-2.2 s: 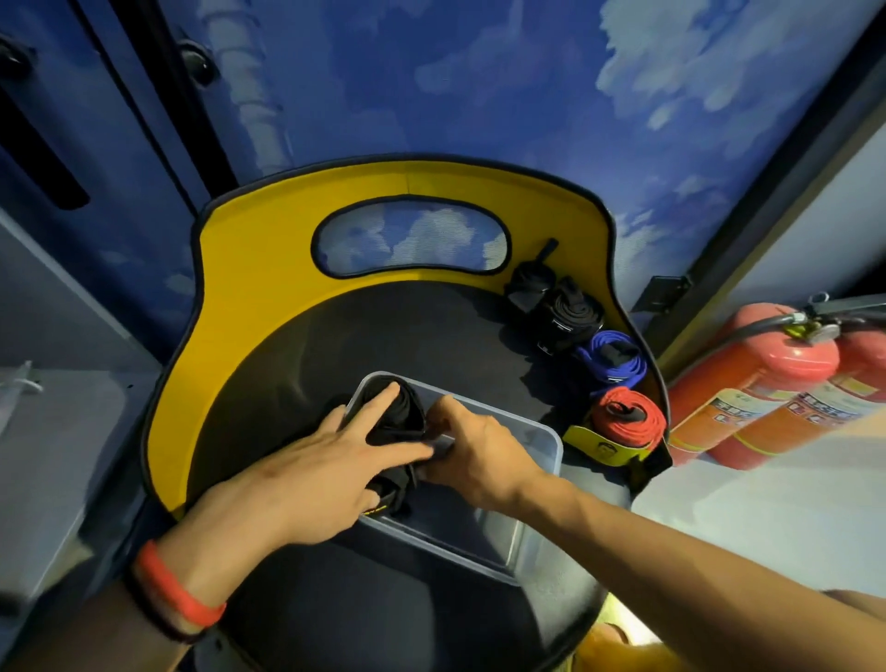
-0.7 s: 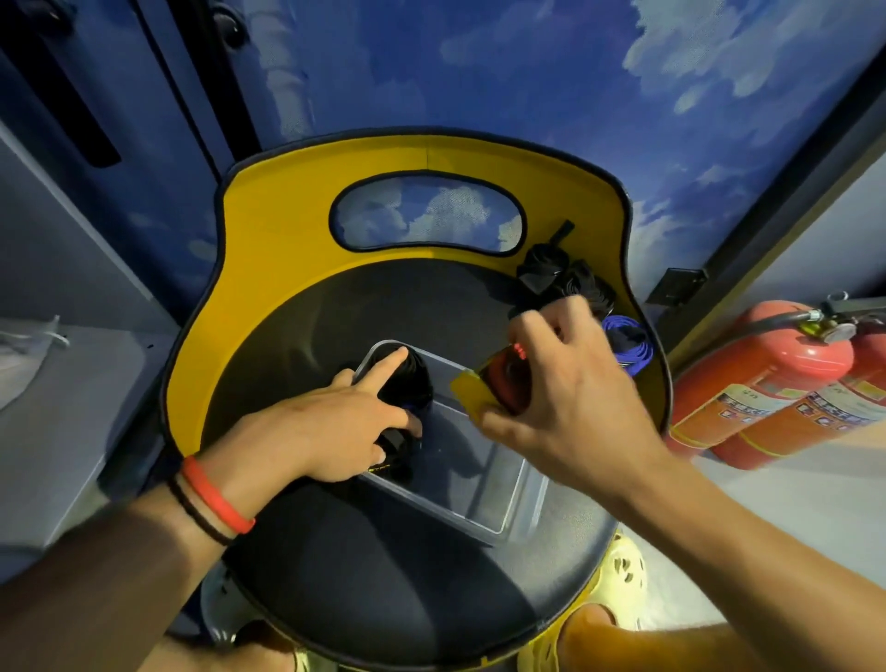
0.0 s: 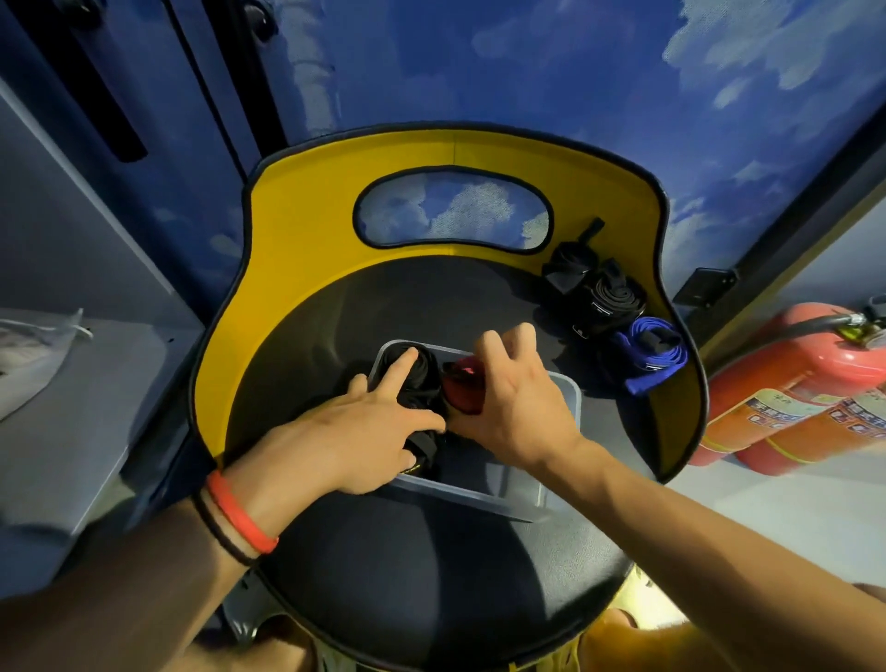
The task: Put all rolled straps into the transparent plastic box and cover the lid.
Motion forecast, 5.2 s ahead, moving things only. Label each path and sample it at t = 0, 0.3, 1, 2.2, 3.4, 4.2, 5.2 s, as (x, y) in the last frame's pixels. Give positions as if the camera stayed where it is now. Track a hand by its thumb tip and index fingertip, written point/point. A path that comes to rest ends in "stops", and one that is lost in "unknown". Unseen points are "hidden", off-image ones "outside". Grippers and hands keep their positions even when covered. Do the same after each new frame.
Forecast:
red and yellow rolled strap: (465, 384) (471, 392) (474, 395) (465, 381) (471, 370) (463, 366) (477, 371)
black rolled strap: (570, 267) (570, 267) (570, 267) (570, 267) (523, 264) (457, 422) (465, 431)
blue rolled strap: (649, 351) (649, 351) (649, 351) (649, 351) (649, 351) (649, 351) (663, 328)
transparent plastic box: (473, 430) (475, 428) (476, 425) (464, 413) (474, 410) (470, 411) (464, 412)
left hand: (410, 449)/(450, 418) (413, 452)/(449, 387) (426, 451)/(457, 373) (430, 443)/(472, 406) (425, 443)/(477, 405) (424, 450)/(452, 414) (455, 446)/(480, 408)
right hand: (447, 418)/(482, 368) (514, 425)/(475, 375) (543, 410)/(468, 360) (475, 414)/(466, 343) (516, 287)/(550, 254) (437, 447)/(456, 396) (596, 356)/(578, 344)

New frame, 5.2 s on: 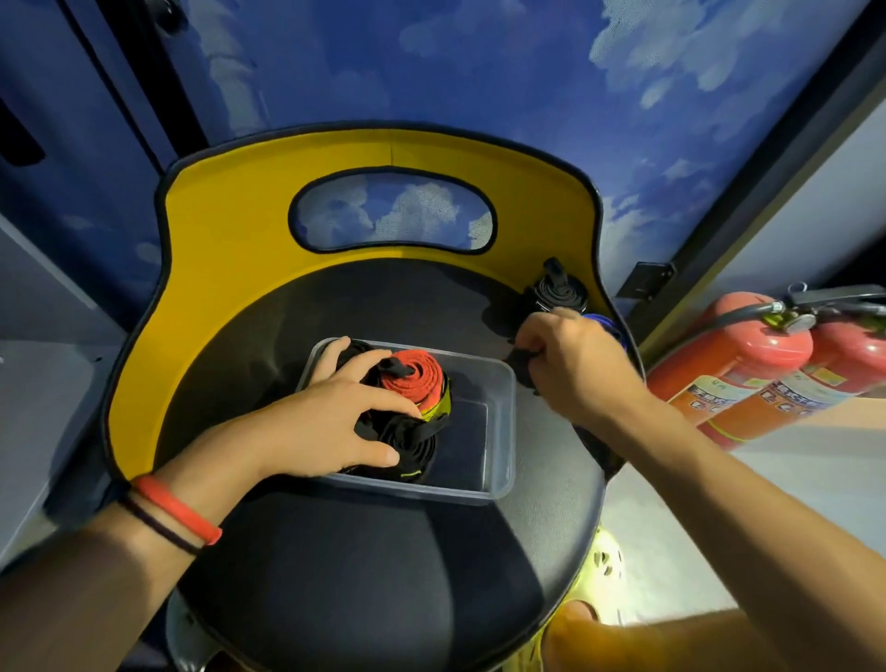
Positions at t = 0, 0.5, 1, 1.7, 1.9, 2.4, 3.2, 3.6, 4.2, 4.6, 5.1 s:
black rolled strap: (407, 443) (409, 444) (409, 441) (409, 442) (412, 445) (410, 447) (426, 464) (425, 463) (426, 456) stops
blue rolled strap: (602, 326) (579, 352) (540, 378) (466, 443) (460, 453) (469, 465) stops
black rolled strap with white logo: (556, 295) (556, 295) (556, 295) (556, 295) (556, 295) (556, 295) (556, 295) (549, 309) (498, 368) (479, 382) (474, 386)
left hand: (399, 459)/(424, 417) (400, 459)/(425, 419) (401, 459)/(421, 418) (400, 455)/(423, 411) (400, 457)/(422, 416) (400, 460)/(423, 421) (472, 500)/(485, 412) (464, 504)/(480, 409) (455, 499)/(464, 434) (451, 497)/(448, 440) (454, 473)/(442, 445)
right hand: (537, 357)/(520, 345) (579, 387)/(559, 322) (537, 417)/(545, 343) (463, 491)/(427, 412) (437, 481)/(444, 437) (465, 526)/(460, 407) (542, 364)/(548, 296) (545, 349)/(557, 287) (496, 413)/(494, 342) (481, 422)/(469, 351) (471, 421)/(453, 348)

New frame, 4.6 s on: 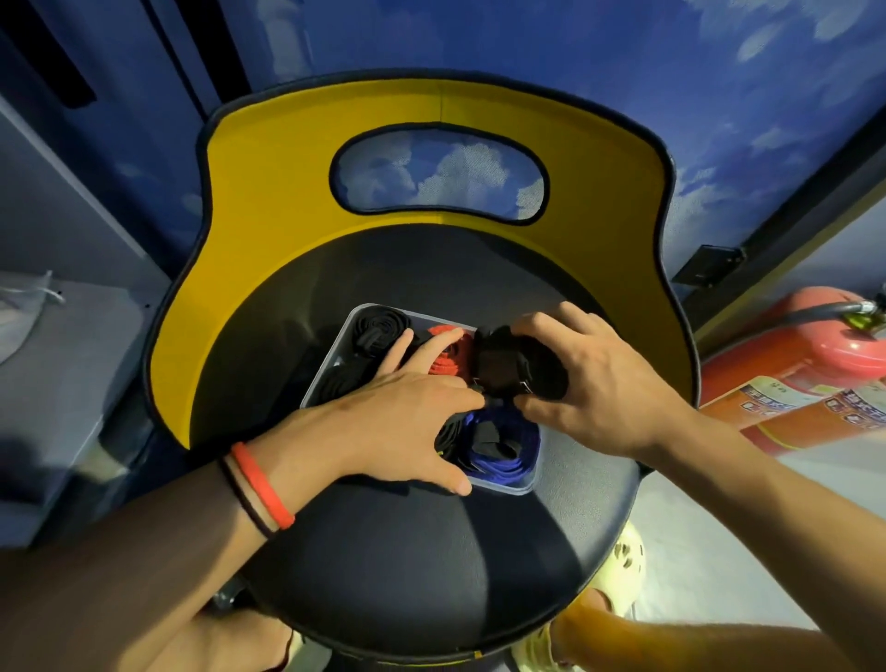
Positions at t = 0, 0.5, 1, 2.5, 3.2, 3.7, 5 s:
black rolled strap: (451, 434) (451, 429) hidden hidden (421, 427) stops
black rolled strap with white logo: (518, 364) (511, 368) (493, 366) (498, 361) hidden hidden hidden
left hand: (477, 479)/(477, 420) (482, 455)/(471, 424) (476, 444)/(427, 431) (487, 453)/(480, 398) (445, 398)/(453, 337) (412, 373)/(423, 318) unknown
right hand: (515, 406)/(508, 329) (505, 403)/(491, 325) (475, 389)/(499, 357) (473, 369)/(505, 307) (454, 393)/(480, 329) (442, 383)/(453, 321) unknown

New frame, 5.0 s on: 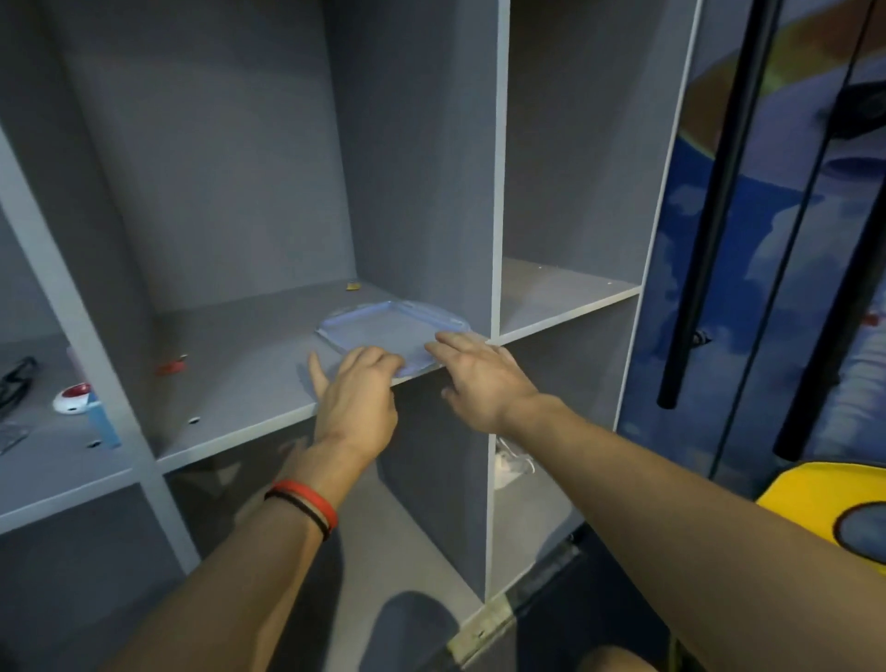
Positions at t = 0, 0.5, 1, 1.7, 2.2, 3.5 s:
transparent lid with blue rim: (393, 334) (539, 393) outside outside outside outside
left hand: (380, 397)/(402, 368) (597, 462)/(624, 433) (865, 528)/(795, 480) (876, 671)/(854, 646) (872, 661)/(870, 644) outside
right hand: (447, 385)/(431, 338) (625, 438)/(613, 418) outside outside outside outside

